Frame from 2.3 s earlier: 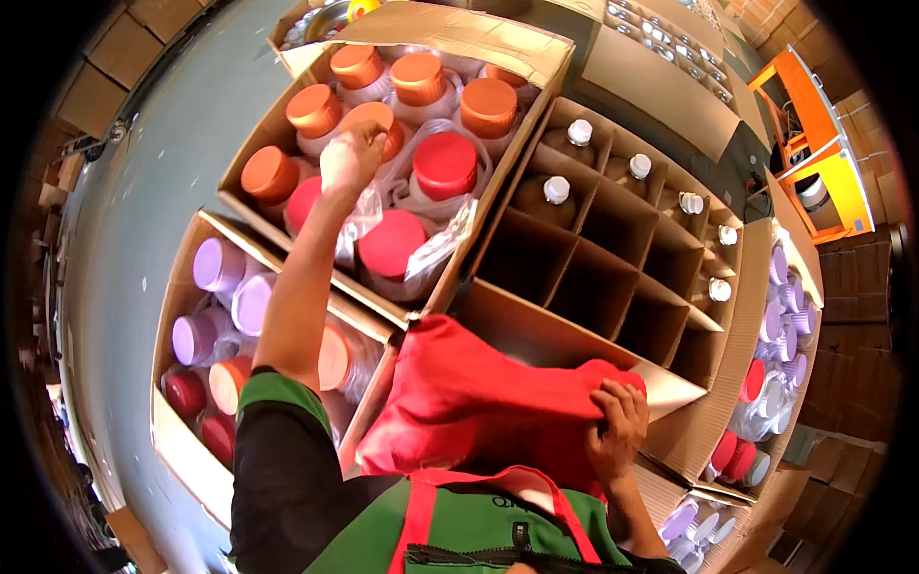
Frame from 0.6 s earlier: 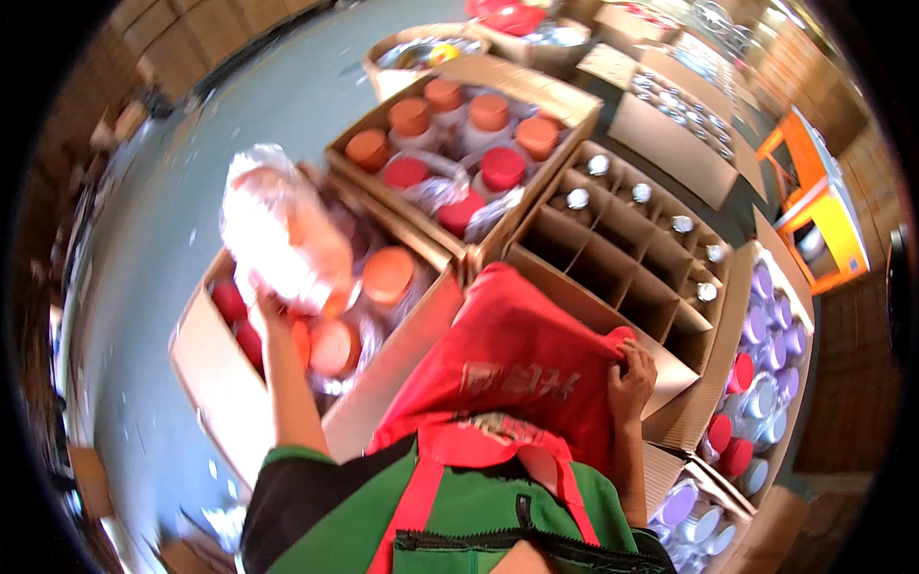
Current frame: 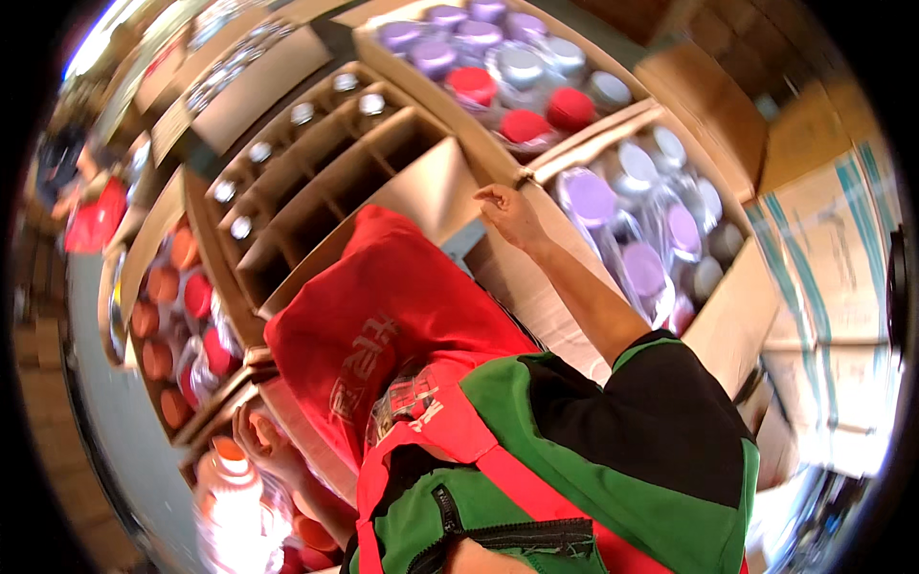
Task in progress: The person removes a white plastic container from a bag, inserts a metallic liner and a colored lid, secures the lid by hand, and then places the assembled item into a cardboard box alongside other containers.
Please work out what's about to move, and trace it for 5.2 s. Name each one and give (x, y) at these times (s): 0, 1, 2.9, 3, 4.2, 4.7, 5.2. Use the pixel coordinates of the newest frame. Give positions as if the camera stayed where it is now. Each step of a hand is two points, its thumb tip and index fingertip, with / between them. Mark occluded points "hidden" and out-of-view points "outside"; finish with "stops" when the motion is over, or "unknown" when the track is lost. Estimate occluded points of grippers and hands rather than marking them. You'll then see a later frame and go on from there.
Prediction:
white thermos body with gray handle: (626, 194) (635, 169) (625, 171) (625, 171) (625, 169) (680, 129) (218, 308)
gray ribbed thermos cap: (633, 165) (665, 144) (631, 229) (635, 222) (369, 358) (376, 367) (376, 367)
clear plastic bag: hidden (622, 180) (630, 167) (630, 167) (628, 164) (677, 113) (199, 296)
left hand: (254, 419)/(239, 408) (327, 289)/(333, 283) (392, 300)/(401, 291) (391, 299)/(400, 289) (393, 340)/(375, 333) (346, 303)/(349, 294) (107, 347)/(109, 324)
right hand: (488, 203)/(483, 197) (647, 157)/(675, 133) (624, 211)/(630, 196) (631, 202)/(635, 189) (617, 176)/(620, 172) (718, 85)/(733, 96) (397, 279)/(357, 251)

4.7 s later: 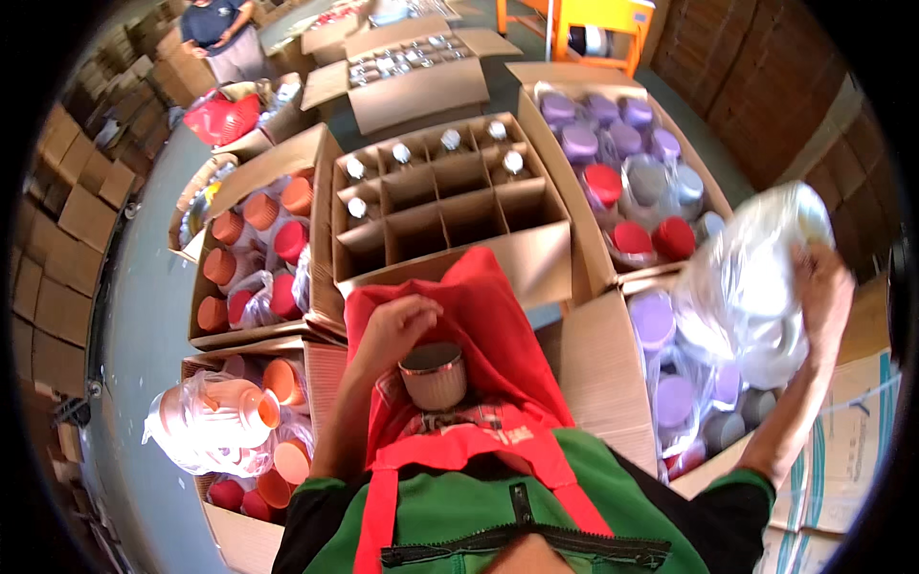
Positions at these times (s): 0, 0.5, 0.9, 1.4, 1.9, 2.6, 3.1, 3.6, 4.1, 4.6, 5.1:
white thermos body with gray handle: (754, 287) (321, 266) (390, 269) (439, 288) (458, 292) (371, 285) (360, 221) (371, 230) (369, 217) (378, 188) (378, 188)
clear plastic bag: (754, 273) (299, 246) (48, 228) (310, 282) (294, 305) stops
gray round screw-on base: hidden (210, 183) (347, 180) (443, 195) (469, 196) (346, 211) (345, 166) (361, 172) (359, 158) (365, 142) (401, 170)
left hand: (428, 320)/(434, 315) (199, 233)/(210, 217) (59, 340)/(58, 324) (366, 256)/(394, 251) (393, 324)/(430, 326) (288, 181)/(325, 165) (270, 199)/(327, 172) (289, 210)/(304, 157) (254, 198)/(300, 143) (338, 157)/(328, 145) (370, 181)/(389, 179)
right hand: (797, 255)/(807, 268) (486, 322)/(462, 284) (426, 284)/(430, 249) (527, 253)/(517, 222) (469, 172)/(491, 174) (338, 244)/(349, 218) (414, 149)/(375, 158) (417, 136)/(391, 155) (403, 161)/(376, 146) (427, 118)/(423, 126) (510, 183)/(521, 158)

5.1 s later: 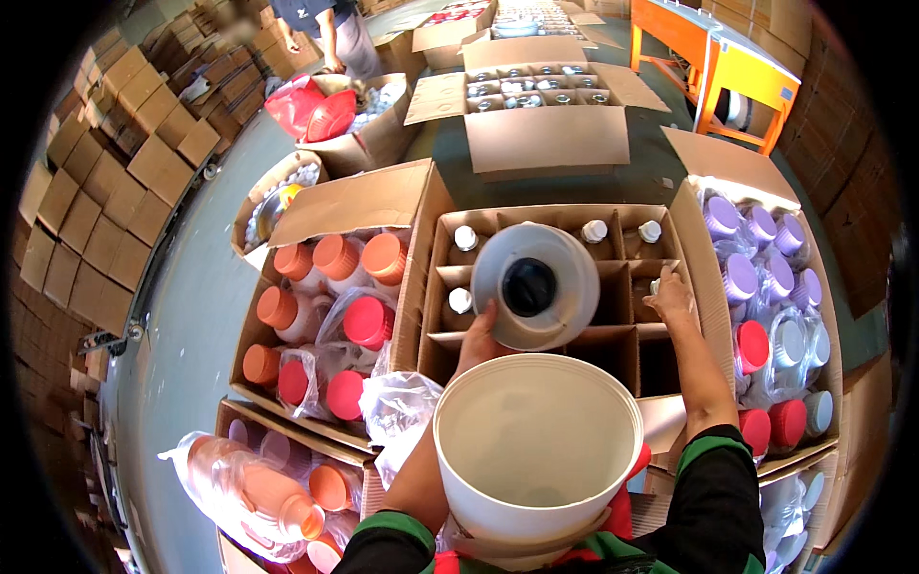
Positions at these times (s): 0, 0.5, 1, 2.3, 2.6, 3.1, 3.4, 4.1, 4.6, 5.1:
white thermos body with gray handle: (537, 459) (537, 459) (537, 459) (537, 459) outside (484, 569) outside (491, 569) (490, 564) (462, 564)
gray round screw-on base: (534, 287) (529, 276) (314, 254) (303, 445) (427, 463) (476, 449) (483, 515) (457, 469) (490, 478) (450, 497)
silver glass thermos liner: (653, 294) (658, 304) (430, 379) outside (436, 571) (491, 518) hidden hidden hidden hidden
left hand: (490, 298)/(514, 291) (499, 302)/(538, 312) (394, 207)/(439, 169) (292, 558)/(219, 487) (455, 544)/(259, 477) (417, 484)/(419, 407) (465, 554)/(425, 501) (391, 541)/(397, 399) (452, 543)/(428, 457) (350, 541)/(411, 464)
right hand: (646, 301)/(665, 270) (663, 286)/(679, 259) (546, 486)/(538, 388) (408, 460)/(311, 415) (449, 446)/(402, 353) (537, 401)/(517, 392) (577, 554)/(535, 498) (536, 518)/(470, 454) (627, 428)/(529, 386) outside/(483, 501)

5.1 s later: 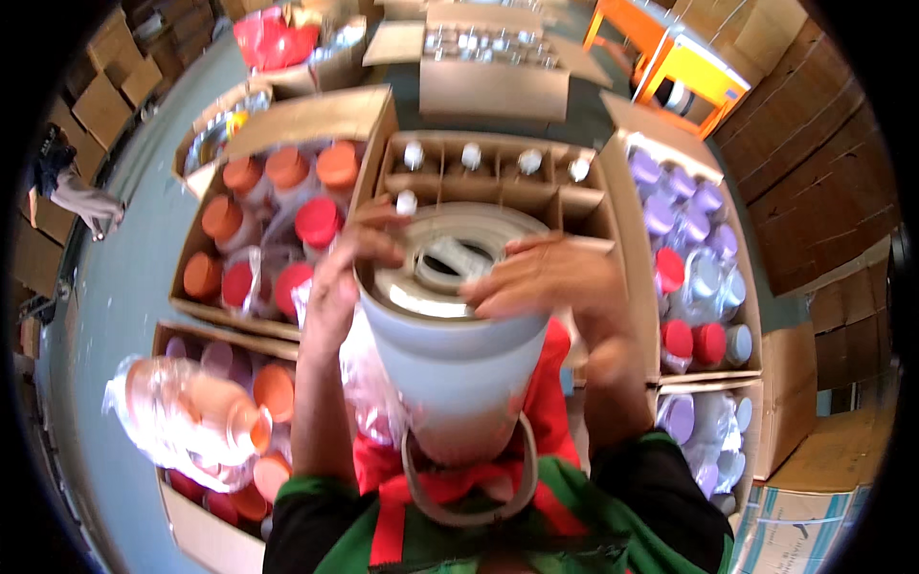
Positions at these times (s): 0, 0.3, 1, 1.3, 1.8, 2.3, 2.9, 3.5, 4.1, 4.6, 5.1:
white thermos body with gray handle: (457, 380) (452, 376) (468, 381) (484, 380) (477, 386) (477, 386) (487, 348) (481, 324) (469, 336) (320, 230) (266, 226)
gray ribbed thermos cap: hidden hidden hidden hidden hidden hidden hidden hidden hidden (392, 287) (252, 217)
clear plastic bag: (369, 380) (369, 380) (369, 380) (317, 353) (327, 343) (378, 296) (444, 286) (436, 284) (477, 284) (296, 218) (272, 241)
gray round screw-on base: (457, 270) (443, 273) (507, 301) (522, 298) (494, 290) (494, 290) (495, 271) (489, 255) (453, 248) (257, 179) hidden
left hand: (381, 282)/(417, 247) (368, 310)/(412, 284) (368, 295)/(361, 230) (240, 237)/(255, 228) (358, 201)/(342, 219) (355, 251)/(389, 235) (492, 483)/(516, 461) (488, 459)/(493, 426) (431, 382)/(402, 329) (326, 299)/(306, 274) (295, 267)/(294, 271)
right hand: (570, 296)/(489, 263) (583, 262)/(495, 240) (609, 197)/(579, 250) (618, 205)/(593, 240) (480, 178)/(449, 160) (519, 229)/(514, 224) (514, 331)/(509, 330) (498, 314)/(485, 306) (505, 382)/(494, 348) (367, 218)/(331, 230) (371, 311)/(358, 318)

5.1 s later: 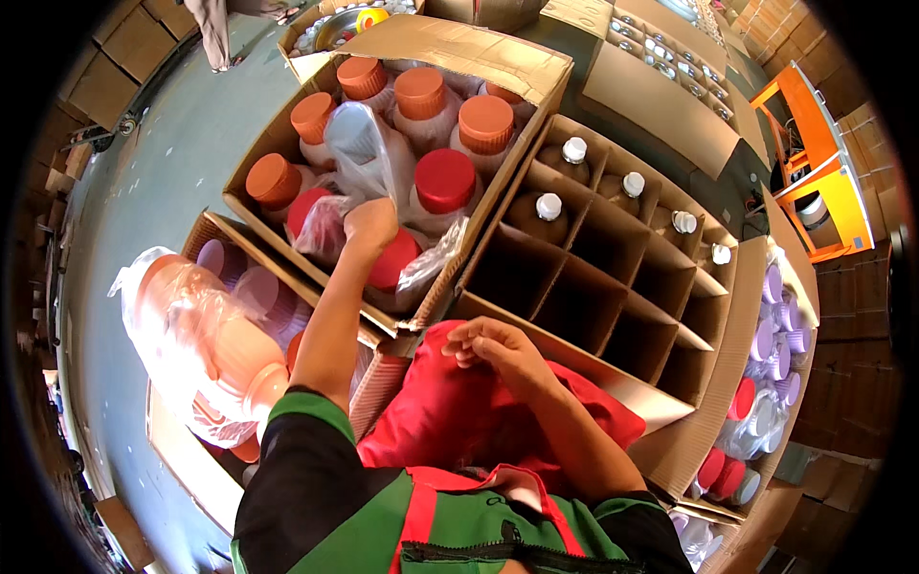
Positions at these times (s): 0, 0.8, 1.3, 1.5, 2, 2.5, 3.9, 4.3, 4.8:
peach thermos body with orange handle: (287, 202) (283, 211) (278, 142) (511, 212) (705, 436) (513, 464) (540, 467) (559, 469) (604, 383)
orange ribbed thermos cap: (273, 179) (260, 193) (156, 113) (340, 285) (560, 510) hidden (577, 549) hidden hidden
clear plastic bag: hidden (298, 216) (273, 124) (547, 196) (712, 424) (718, 486) (513, 573) stops
orange round screw-on base: hidden hidden hidden hidden (803, 471) hidden (618, 396) (660, 369) (644, 349)
left hand: (388, 215)/(385, 217) (319, 202)/(311, 189) (323, 189)/(343, 167) (486, 476)/(547, 447) (533, 488)/(547, 439) outside (642, 297)/(691, 225) (542, 258)/(646, 264) (415, 281)/(553, 352)
right hand: (473, 338)/(452, 334) (456, 351)/(448, 338) (450, 315)/(422, 298) (551, 323)/(505, 285) (698, 471)/(705, 436) (614, 427)/(581, 401) (609, 435)/(633, 374) (759, 384)/(715, 304) (759, 332)/(710, 249)

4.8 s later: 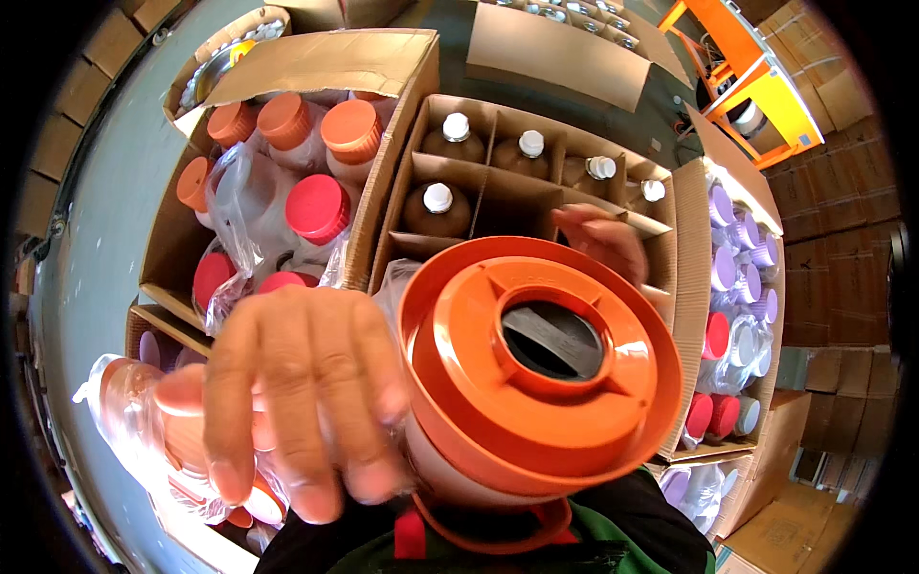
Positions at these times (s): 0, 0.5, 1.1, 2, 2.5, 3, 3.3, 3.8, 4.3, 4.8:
peach thermos body with orange handle: (481, 495) (481, 495) (481, 495) outside (512, 541) (509, 536) (514, 531) (508, 521) (512, 525) (508, 533)
orange round screw-on base: (538, 366) (523, 197) (371, 135) (219, 502) (209, 445) (240, 448) (258, 449) (551, 282) (581, 477) (566, 479)
silver glass thermos liner: (437, 211) (440, 218) (444, 229) (589, 497) (547, 504) (544, 513) (523, 457) (538, 460) hidden hidden
left hand: (215, 397)/(329, 461) (397, 249)/(396, 162) (323, 188)/(345, 161) (420, 487)/(506, 296) (321, 463)/(446, 356) (379, 455)/(465, 371) (380, 476)/(451, 370) (441, 303)/(396, 193) (519, 515)/(539, 420) (374, 469)/(459, 266)
right hand: (699, 309)/(607, 212) (618, 223)/(569, 194) (435, 200)/(444, 157) (616, 534)/(731, 360) (594, 497)/(548, 444) (572, 536)/(515, 444) (554, 483)/(544, 412) (724, 345)/(674, 263) (658, 518)/(628, 408) (601, 564)/(656, 485)

